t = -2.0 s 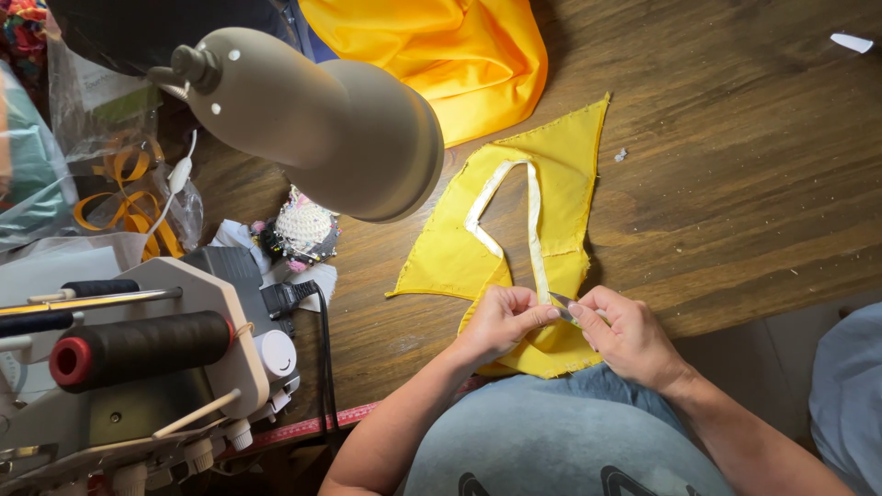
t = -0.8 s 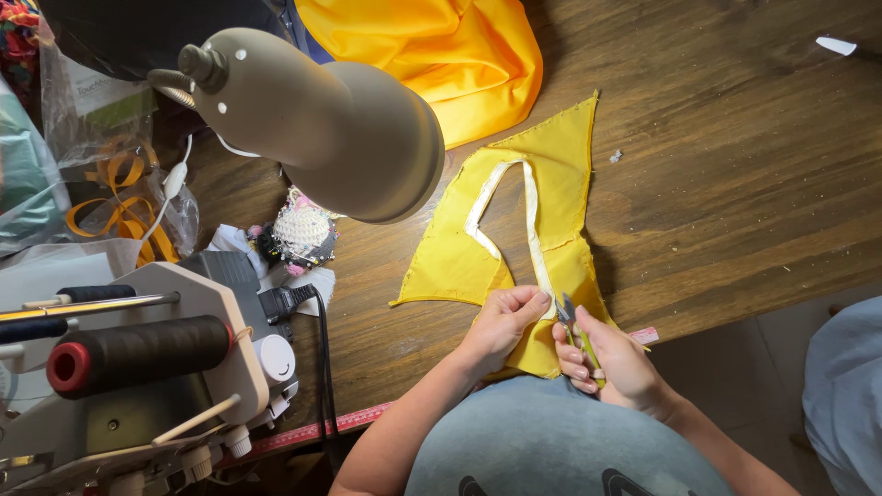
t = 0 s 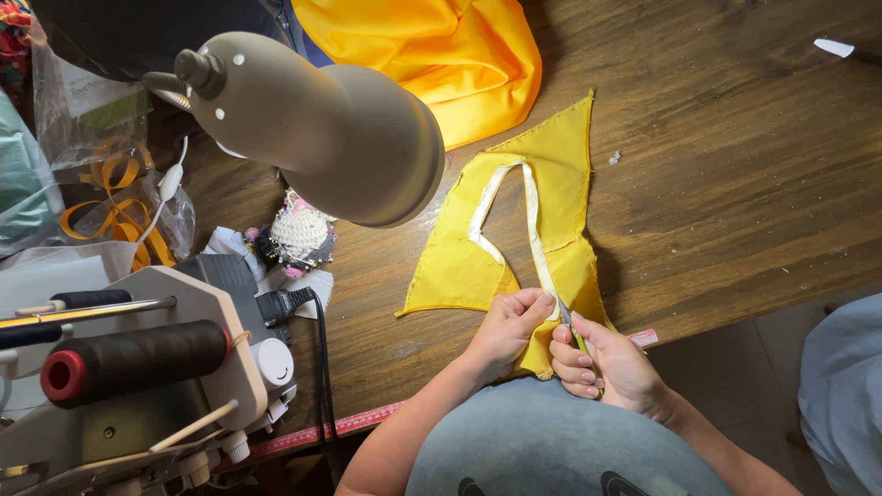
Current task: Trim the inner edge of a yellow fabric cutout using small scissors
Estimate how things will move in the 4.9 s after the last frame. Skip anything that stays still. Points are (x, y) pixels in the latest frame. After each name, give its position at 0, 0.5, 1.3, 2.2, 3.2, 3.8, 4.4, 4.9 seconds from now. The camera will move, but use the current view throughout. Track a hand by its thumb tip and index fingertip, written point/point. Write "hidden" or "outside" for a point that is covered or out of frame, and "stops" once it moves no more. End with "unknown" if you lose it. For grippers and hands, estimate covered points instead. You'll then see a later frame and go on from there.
small yellow-handled thread snips: (573, 329) (577, 330) (578, 306) (577, 304) (570, 302) (562, 299) (570, 307) (570, 315)
left hand: (552, 296)/(558, 314) (556, 304)/(565, 319) (567, 317)/(562, 323) (563, 302)/(554, 307) (563, 314)/(550, 321) (561, 303)/(550, 297) (554, 316)/(543, 317) (563, 325)/(549, 315)
right hand: (572, 314)/(567, 341) (574, 313)/(570, 344) (573, 313)/(576, 338) (570, 298)/(585, 334) (568, 299)/(582, 327) (559, 298)/(574, 331) (570, 308)/(577, 335) (569, 319)/(584, 349)

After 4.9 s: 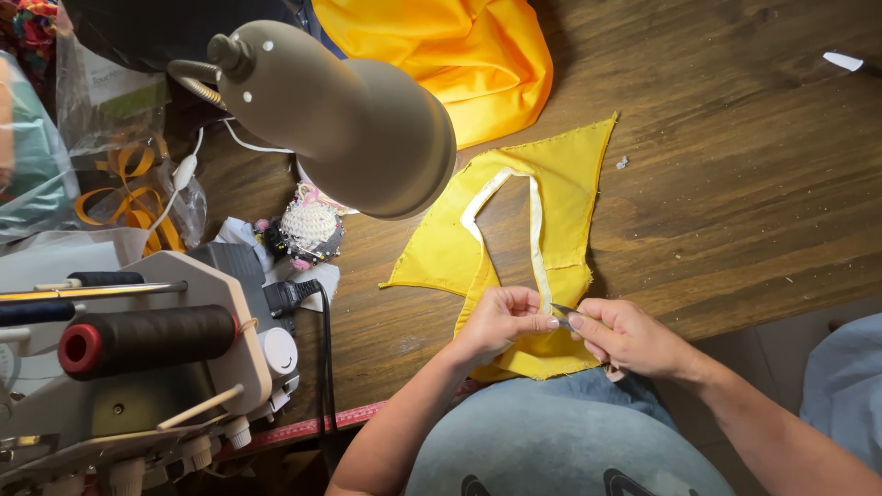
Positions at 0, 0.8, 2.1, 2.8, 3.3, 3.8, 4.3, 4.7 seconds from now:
left hand: (566, 325)/(551, 315) (531, 300)/(540, 303) (559, 319)/(549, 325) (563, 324)/(550, 326) (554, 321)/(545, 318) (554, 314)/(544, 320) (549, 322)/(541, 320) (547, 319)/(557, 322)
right hand: (571, 319)/(586, 349) (568, 326)/(565, 289) (560, 317)/(558, 294) (570, 327)/(572, 304) (570, 321)/(566, 324) (552, 312)/(583, 328) (555, 322)/(585, 339) (574, 326)/(579, 337)

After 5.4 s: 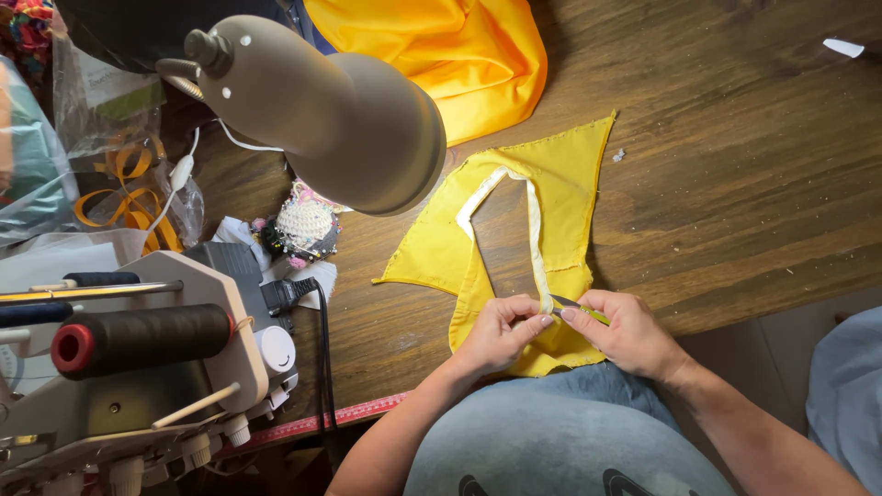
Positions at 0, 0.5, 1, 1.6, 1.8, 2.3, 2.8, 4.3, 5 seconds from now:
small yellow-handled thread snips: (579, 309) (583, 310) (578, 310) (579, 312) (574, 307) (578, 309) (577, 308) (594, 275) (603, 281)
left hand: (551, 321)/(553, 324) (554, 329)/(549, 336) (561, 323)/(547, 335) (563, 322)/(552, 331) (562, 321)/(550, 332) (569, 330)/(555, 338) (566, 328)/(548, 338) (547, 312)/(547, 315) (551, 295)/(555, 283)
right hand: (564, 312)/(573, 330) (553, 305)/(583, 328) (568, 311)/(579, 330) (569, 312)/(588, 328) (566, 308)/(582, 323) (572, 311)/(583, 326) (566, 307)/(577, 323) (554, 293)/(579, 281) (564, 290)/(591, 283)

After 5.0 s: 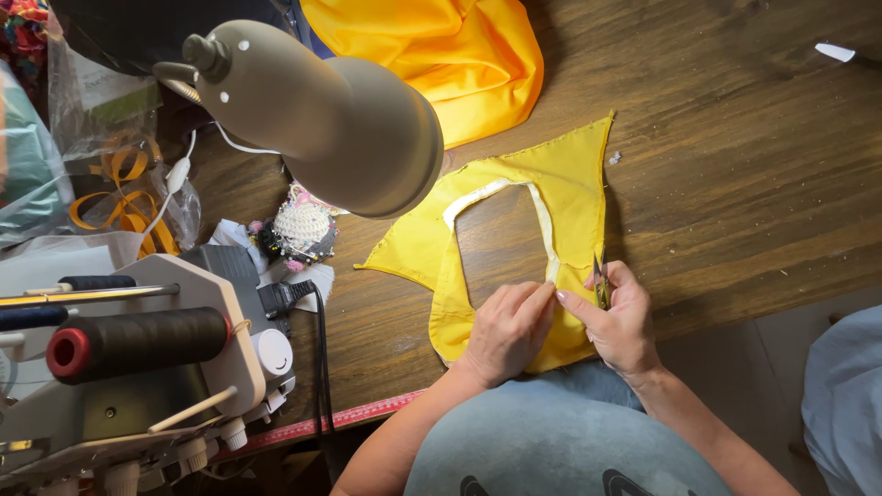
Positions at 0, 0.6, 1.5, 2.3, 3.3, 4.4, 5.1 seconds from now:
small yellow-handled thread snips: (601, 284) (598, 286) (588, 317) (581, 308) (579, 308) (575, 311) (574, 314)
left hand: (549, 298)/(553, 286) (537, 295)/(530, 283) (556, 309)/(558, 302) (557, 309)/(557, 309) (558, 323)/(559, 323) (564, 330)/(552, 334) (556, 322)/(550, 325)
right hand: (561, 292)/(589, 285) (566, 291)/(580, 281) (582, 323)/(590, 317) (570, 313)/(578, 313) (569, 316)/(577, 321) (560, 317)/(570, 325) (565, 324)/(573, 328)

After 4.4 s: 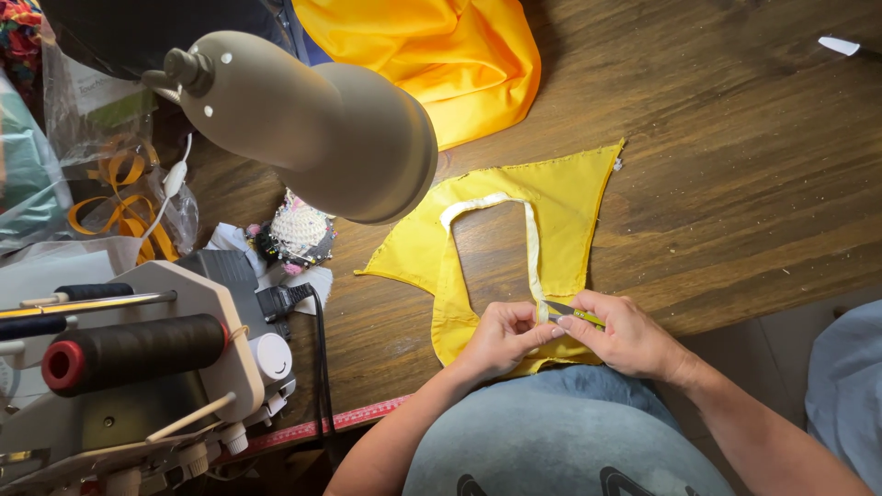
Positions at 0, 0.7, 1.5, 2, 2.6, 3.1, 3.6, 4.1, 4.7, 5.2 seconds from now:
left hand: (564, 332)/(552, 336) (556, 324)/(549, 327) (569, 331)/(562, 333) (566, 334)/(559, 338) (568, 330)/(569, 312) (555, 327)/(550, 334) (559, 325)/(560, 329) (560, 329)/(560, 338) (554, 324)/(545, 344) (561, 334)/(547, 348)
right hand: (560, 319)/(569, 327) (564, 326)/(573, 330) (569, 327)/(579, 333) (572, 328)/(583, 337) (576, 321)/(585, 331) (573, 324)/(578, 334) (577, 325)/(584, 329) (572, 325)/(577, 334) (567, 325)/(574, 336) (584, 321)/(597, 326)

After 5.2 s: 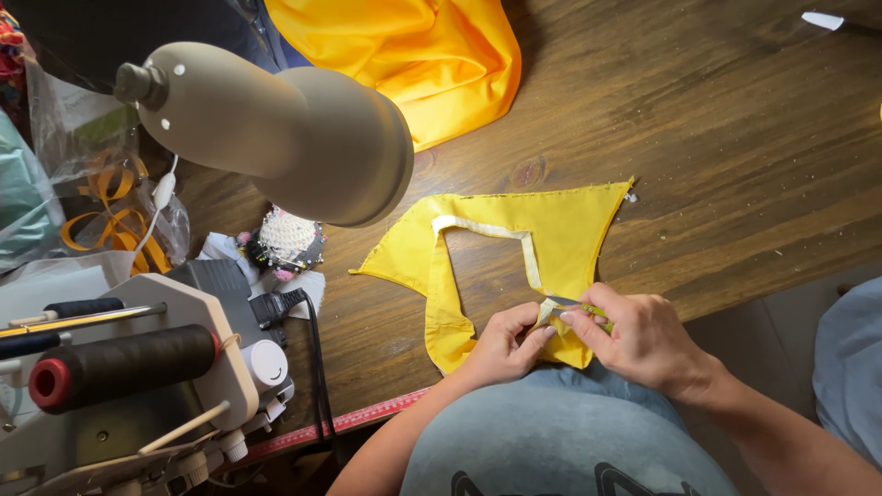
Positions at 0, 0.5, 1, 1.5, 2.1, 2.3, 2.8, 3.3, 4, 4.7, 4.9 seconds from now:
left hand: (553, 328)/(540, 342) (549, 318)/(549, 326) (548, 322)/(549, 307) (546, 319)/(545, 315) (531, 302)/(546, 313) (530, 303)/(547, 315) (531, 306)/(544, 327) (552, 308)/(551, 312) (536, 310)/(546, 310) (550, 312)/(542, 326) (554, 320)/(548, 331)
right hand: (575, 313)/(588, 318) (571, 318)/(581, 328) (589, 328)/(597, 331) (571, 309)/(580, 307) (575, 305)/(582, 304) (573, 304)/(581, 303) (569, 310)/(580, 305) (567, 307)/(576, 309) (567, 308)/(572, 309) (560, 314)/(566, 323) (563, 312)/(566, 325)

